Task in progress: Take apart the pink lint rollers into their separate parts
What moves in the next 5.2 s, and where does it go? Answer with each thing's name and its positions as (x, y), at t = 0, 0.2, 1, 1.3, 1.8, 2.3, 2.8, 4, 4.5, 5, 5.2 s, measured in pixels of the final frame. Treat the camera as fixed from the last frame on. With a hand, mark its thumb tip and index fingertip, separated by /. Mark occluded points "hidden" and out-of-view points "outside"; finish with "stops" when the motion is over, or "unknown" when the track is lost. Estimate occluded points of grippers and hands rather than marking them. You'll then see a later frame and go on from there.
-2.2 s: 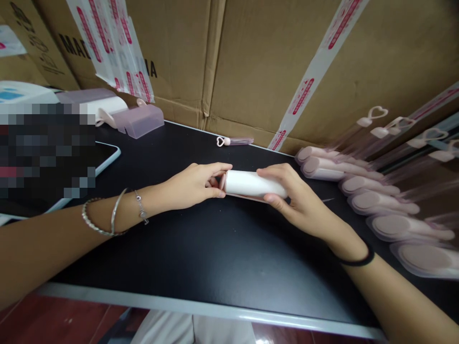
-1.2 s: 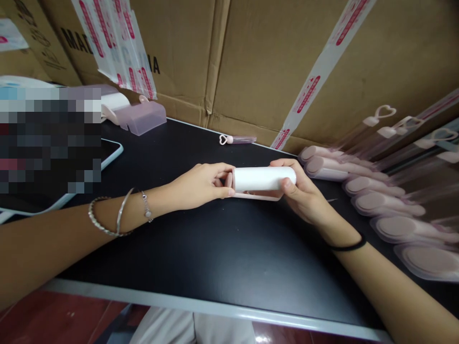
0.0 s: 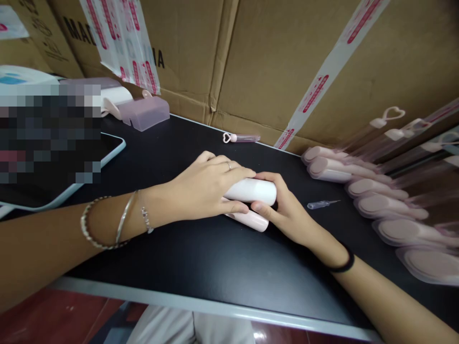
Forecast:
white lint roll: (247, 190) (244, 189) (233, 177) (241, 183) (241, 187) (238, 186) (239, 178) (233, 178) (236, 187) (248, 192) (253, 180)
pink roller frame: (248, 219) (246, 218) (257, 191) (270, 191) (269, 195) (267, 193) (249, 196) (246, 199) (246, 205) (238, 206) (243, 199)
left hand: (245, 210)/(252, 176) (244, 208)/(243, 179) (225, 185)/(242, 160) (231, 191)/(250, 166) (229, 190)/(253, 172) (229, 194)/(246, 171) (235, 194)/(249, 156) (224, 185)/(238, 162) (228, 192)/(244, 171) (245, 201)/(262, 162) (238, 196)/(234, 154)
right hand: (255, 205)/(258, 178) (255, 205)/(260, 175) (255, 200)/(260, 186) (255, 206)/(261, 185) (254, 212)/(263, 190) (256, 208)/(263, 184) (260, 202)/(265, 188) (257, 210)/(261, 193) (256, 213)/(262, 193) (249, 214)/(255, 184) (258, 200)/(265, 179)

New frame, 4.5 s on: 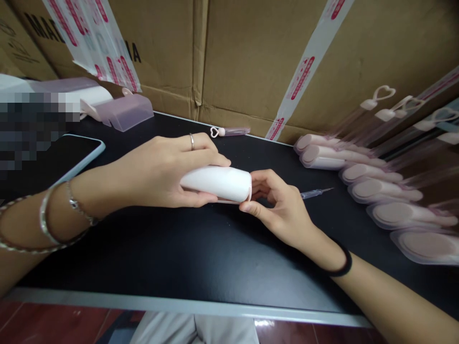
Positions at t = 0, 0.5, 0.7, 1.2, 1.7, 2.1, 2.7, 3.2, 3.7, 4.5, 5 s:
white lint roll: (217, 183) (229, 187) (238, 174) (242, 191) (244, 186) (241, 181) (237, 179) (236, 179) (237, 167) (191, 143) (201, 157)
pink roller frame: (229, 201) (220, 202) (228, 195) (224, 195) (224, 181) (223, 179) (220, 178) (219, 176) (231, 181) (175, 151) (183, 157)
clear handle with heart loop: (230, 131) (230, 131) (230, 131) (230, 131) (230, 131) (230, 131) (230, 131) (230, 131) (230, 131) (231, 138) (289, 152)
left hand: (208, 188)/(224, 166) (226, 197)/(240, 155) (222, 192)/(217, 149) (230, 195)/(230, 182) (220, 189)/(229, 175) (219, 188)/(226, 168) (219, 184)/(225, 163) (237, 195)/(230, 160) (225, 182)/(224, 161) (180, 118)/(190, 124) (207, 137)/(206, 134)
right hand: (238, 208)/(245, 187) (233, 210)/(238, 178) (243, 195)/(250, 172) (240, 198)/(230, 166) (250, 190)/(237, 178) (247, 186)/(239, 181) (242, 181)/(233, 175) (237, 183)/(234, 172) (233, 183)/(235, 147) (233, 140)/(233, 136) (278, 165)/(283, 146)

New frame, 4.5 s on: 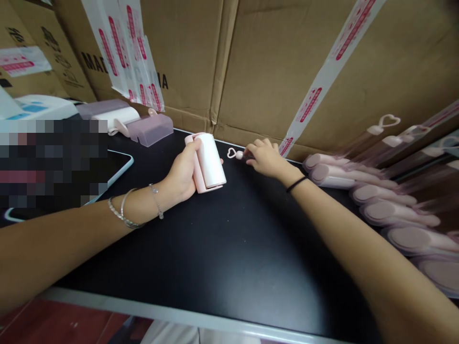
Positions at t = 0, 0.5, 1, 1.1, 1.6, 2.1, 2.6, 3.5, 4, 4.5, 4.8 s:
white lint roll: (211, 161) (221, 173) (221, 160) (228, 150) (227, 186) (217, 184) (219, 188) (217, 197) (217, 197) (220, 195) (212, 179)
pink roller frame: (196, 167) (205, 173) (214, 173) (228, 166) (245, 185) (237, 183) (239, 187) (237, 200) (236, 200) (239, 195) (232, 168)
clear handle with heart loop: (245, 155) (306, 176) (273, 185) (273, 187) (290, 179) (276, 198) (280, 203) (280, 207) (279, 207) (277, 202) (293, 154)
left hand: (205, 139)/(211, 143) (229, 158)/(226, 153) (213, 153)/(198, 134) (221, 161)/(209, 140) (248, 199)/(237, 175) (244, 195)/(238, 175) (246, 204)/(240, 179) (250, 204)/(241, 181) (250, 201)/(239, 181) (252, 197)/(239, 182) (248, 181)/(239, 167)
right hand: (247, 156)/(246, 152) (294, 186)/(298, 167) (277, 191)/(276, 178) (275, 191)/(269, 183) (282, 204)/(276, 187) (278, 207)/(274, 198) (284, 210)/(279, 202) (282, 218)/(279, 211) (281, 218)/(278, 210) (276, 210)/(273, 198) (295, 201)/(307, 175)

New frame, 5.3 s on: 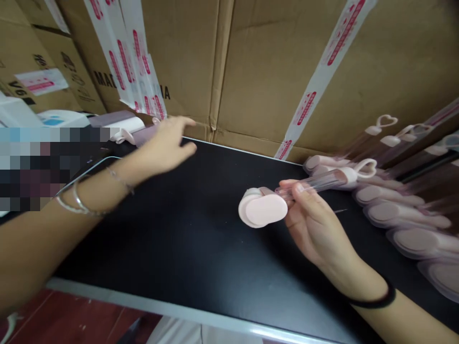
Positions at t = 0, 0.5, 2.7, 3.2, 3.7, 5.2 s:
white lint roll: (251, 205) (246, 186) hidden (354, 199) stops
pink roller frame: (267, 209) (265, 193) hidden (351, 187) stops
clear handle with heart loop: (326, 181) (342, 206) hidden (400, 163) stops
translucent purple cover: (147, 136) (171, 144) hidden (349, 201) stops
white lint roll: (126, 127) (126, 127) (126, 127) (126, 127) (160, 140) (254, 178)
pink roller frame: (129, 137) (129, 137) (129, 137) (129, 137) (129, 137) (287, 180)
clear handle with heart loop: (119, 140) (119, 140) (119, 140) (119, 140) (163, 153) (240, 212)
translucent purple cover: (111, 118) (111, 118) (111, 118) (142, 123) (164, 127) (230, 167)
left hand: (195, 149)/(192, 127) (181, 154)/(162, 126) (142, 133)/(126, 114) unknown

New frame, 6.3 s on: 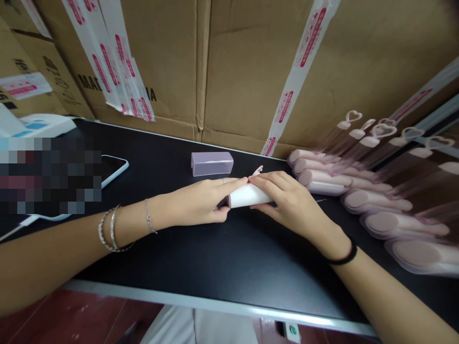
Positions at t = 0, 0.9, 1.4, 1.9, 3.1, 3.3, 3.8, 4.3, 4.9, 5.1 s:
white lint roll: (251, 195) (253, 192) (250, 195) (234, 158) (233, 183) (234, 184) (234, 186) (223, 176) (213, 172) (210, 173)
pink roller frame: (256, 173) (258, 171) (258, 171) (271, 181) (266, 196) (269, 199) (265, 201) (255, 182) (259, 175) (262, 176)
left hand: (225, 206)/(251, 183) (228, 204)/(245, 177) (238, 219)/(251, 184) (230, 173)/(231, 157) (246, 210)/(238, 150) (247, 211)/(239, 151) (250, 210)/(241, 152) (251, 182)/(241, 179) (242, 167)/(238, 173) (243, 168)/(239, 174)
right hand: (252, 204)/(247, 181) (254, 203)/(252, 179) (252, 210)/(249, 178) (271, 185)/(272, 183) (261, 201)/(246, 204) (262, 198)/(247, 193) (253, 211)/(244, 184) (241, 207)/(235, 191) (232, 206)/(238, 194) (232, 209)/(239, 201)

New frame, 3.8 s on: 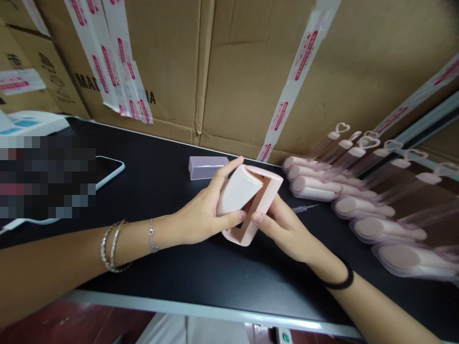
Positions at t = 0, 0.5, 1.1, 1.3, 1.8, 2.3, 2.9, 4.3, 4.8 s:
white lint roll: (239, 192) (233, 180) (231, 176) (232, 177) (232, 176) (233, 178) (223, 174) (211, 185) (211, 188)
pink roller frame: (261, 206) (249, 188) (248, 181) (249, 182) (252, 181) (250, 178) (238, 174) (225, 190) (225, 192)
clear handle with heart loop: (213, 206) (213, 206) (213, 206) (213, 206) (213, 206) (213, 206) (213, 206) (248, 197) (248, 198)
left hand: (249, 215)/(240, 158) (250, 187)/(240, 184) (241, 173)/(236, 178) (242, 173)/(237, 179) (244, 174)/(240, 177) (238, 170)/(241, 179) (225, 161)/(232, 174) (232, 175)/(228, 174) (232, 176)/(227, 174)
right hand: (252, 216)/(243, 189) (240, 212)/(234, 196) (231, 210)/(236, 199) (231, 213)/(237, 206) (229, 215)/(239, 201) (240, 206)/(239, 205) (254, 195)/(244, 195) (254, 207)/(249, 191) (256, 209)/(251, 194)

